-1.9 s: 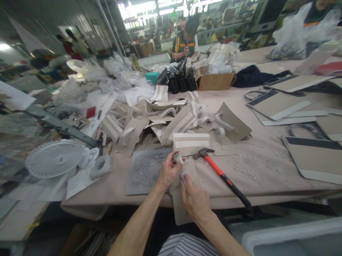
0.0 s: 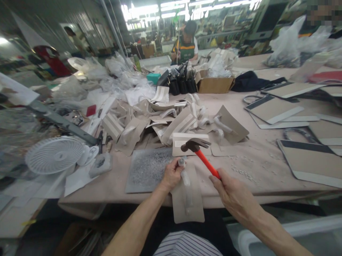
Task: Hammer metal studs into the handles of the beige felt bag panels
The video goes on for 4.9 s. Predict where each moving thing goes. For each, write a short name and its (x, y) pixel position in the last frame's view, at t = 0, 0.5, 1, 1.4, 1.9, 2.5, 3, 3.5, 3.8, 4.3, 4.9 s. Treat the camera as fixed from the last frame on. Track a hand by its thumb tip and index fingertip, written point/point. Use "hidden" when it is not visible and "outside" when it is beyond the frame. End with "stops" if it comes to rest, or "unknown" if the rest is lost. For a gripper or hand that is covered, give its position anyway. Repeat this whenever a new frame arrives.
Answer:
red and black claw hammer: (215, 173) (213, 171) (212, 168) (225, 180) (225, 185) stops
white-wrapped metal stud punch: (182, 164) (183, 164) (182, 164) (182, 164) (161, 155) (58, 174) (33, 204) (96, 189) (156, 162) (160, 161) (166, 158)
beige felt panel with handle: (188, 192) (188, 192) (188, 192) (188, 192) (185, 186) (102, 228) (88, 236) hidden hidden hidden hidden
beige felt panel with handle: (191, 144) (191, 144) (191, 144) (191, 144) (191, 144) (191, 144) (191, 144) (191, 144) (191, 145) (189, 144) (184, 192)
left hand: (183, 166)/(185, 163) (184, 167)/(186, 164) (183, 168)/(186, 165) (185, 169)/(186, 161) (163, 154)/(164, 154) (69, 169)/(64, 168) (43, 195)/(46, 196) (99, 188)/(97, 182) (160, 166)/(158, 161) (165, 163)/(164, 160) (170, 159)/(168, 156)
right hand: (211, 177)/(217, 184) (213, 174)/(219, 180) (212, 176)/(216, 181) (224, 180)/(227, 187) (182, 184)/(182, 177) (111, 208)/(112, 200) (96, 207)/(101, 202) (124, 213)/(128, 211) (198, 143)/(195, 134) (184, 136)/(185, 137) (194, 205)/(187, 201)

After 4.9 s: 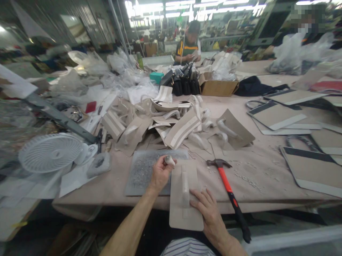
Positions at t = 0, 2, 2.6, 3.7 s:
red and black claw hammer: (230, 192) (265, 149) (222, 182) (229, 186)
white-wrapped metal stud punch: (169, 161) (185, 165) stops
beige felt panel with handle: (185, 196) (187, 194) (187, 194) (191, 201)
left hand: (174, 163)/(171, 159) (185, 168)/(188, 165) (185, 170)/(187, 165) (188, 168)/(188, 164)
right hand: (197, 211)/(189, 206) (231, 166)/(231, 171) (213, 181)/(206, 169) (195, 185)/(196, 176)

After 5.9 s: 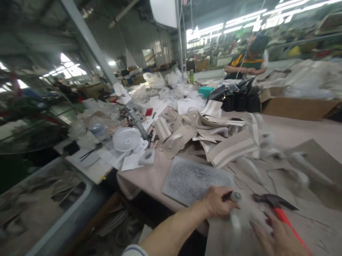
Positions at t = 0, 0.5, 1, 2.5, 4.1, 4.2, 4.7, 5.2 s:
red and black claw hammer: hidden (266, 212) (266, 212) (266, 212) (304, 247) (303, 248) (307, 224) outside
white-wrapped metal stud punch: (236, 198) (181, 179) (194, 179) (190, 170) (224, 186) (224, 187) (228, 192) (228, 193)
beige felt panel with handle: (235, 229) (206, 194) hidden hidden hidden hidden hidden hidden
beige felt panel with handle: (232, 149) (232, 149) (232, 149) (218, 215) (225, 227) stops
left hand: (242, 208)/(238, 201) (187, 185)/(185, 177) (199, 187)/(196, 175) (194, 172)/(192, 169) (229, 192)/(228, 187) (228, 192)/(228, 188) (229, 197)/(232, 196) (228, 197)/(232, 196)

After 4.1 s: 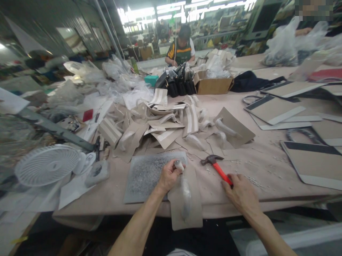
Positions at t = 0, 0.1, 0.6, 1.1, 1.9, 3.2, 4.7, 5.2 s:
red and black claw hammer: (228, 182) (228, 182) (223, 171) (255, 157) (226, 187) (223, 185) (257, 170) (223, 183)
left hand: (183, 168)/(182, 164) (183, 169)/(182, 165) (184, 172)/(186, 169) (184, 172)/(186, 170) (185, 171)/(185, 167) (182, 170)/(182, 166) (183, 174)/(186, 170) (183, 175)/(185, 171)
right hand: (224, 179)/(227, 176) (227, 181)/(229, 181) (215, 175)/(219, 182) (222, 172)/(226, 179) (189, 202)/(182, 200) (223, 184)/(226, 188) (230, 177)/(231, 182) (222, 180)/(223, 183)

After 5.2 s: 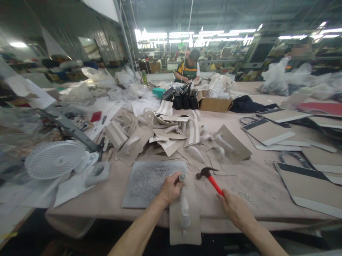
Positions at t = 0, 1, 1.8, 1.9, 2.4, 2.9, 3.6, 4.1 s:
red and black claw hammer: (221, 193) (228, 197) (228, 197) (228, 197) (228, 197) (224, 193) (221, 178) (246, 170)
white-wrapped metal stud punch: (182, 178) (149, 167) (159, 175) (159, 176) (177, 171) (180, 174) (184, 175) (185, 176)
beige felt panel with handle: (220, 159) (220, 159) (223, 155) (209, 173) (186, 206) stops
left hand: (183, 183)/(185, 179) (155, 171)/(152, 166) (163, 177)/(161, 173) (163, 177)/(160, 172) (181, 175)/(179, 169) (184, 177)/(183, 172) (185, 179)/(188, 176) (185, 180)/(188, 177)

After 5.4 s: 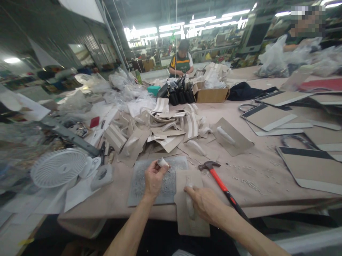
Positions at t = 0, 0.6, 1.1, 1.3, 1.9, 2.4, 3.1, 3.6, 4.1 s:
red and black claw hammer: (225, 191) (225, 191) (225, 191) (222, 189) (220, 190) (225, 161) (222, 184) (224, 186) (224, 186)
white-wrapped metal stud punch: (163, 164) (164, 165) (180, 168) (179, 169) (183, 170) (185, 171) (184, 172) (161, 165) (87, 165)
beige felt panel with handle: (191, 203) (192, 190) (187, 200) (188, 202) (188, 202) (188, 202) (188, 202) (187, 200) outside
left hand: (167, 165)/(164, 162) (170, 166)/(167, 164) (184, 171)/(182, 166) (184, 172)/(181, 167) (185, 175)/(187, 171) (185, 175)/(188, 173) (186, 177)/(187, 173) (164, 166)/(162, 164) (97, 163)/(92, 160)
right hand: (199, 199)/(188, 192) (198, 188)/(195, 182) (187, 193)/(187, 185) (206, 184)/(208, 179) (214, 183)/(217, 189) (222, 168)/(228, 175) (219, 184)/(221, 185) (192, 188)/(189, 184) outside/(120, 230)

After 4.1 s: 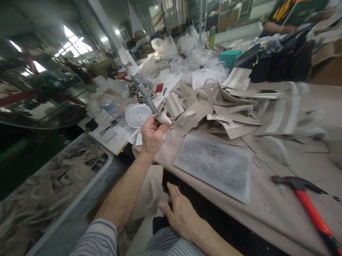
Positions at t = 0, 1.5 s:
white-wrapped metal stud punch: (164, 120) (217, 155)
left hand: (172, 121)/(167, 118) (222, 158)/(218, 150)
right hand: (167, 197)/(170, 180) (268, 202)/(270, 183)

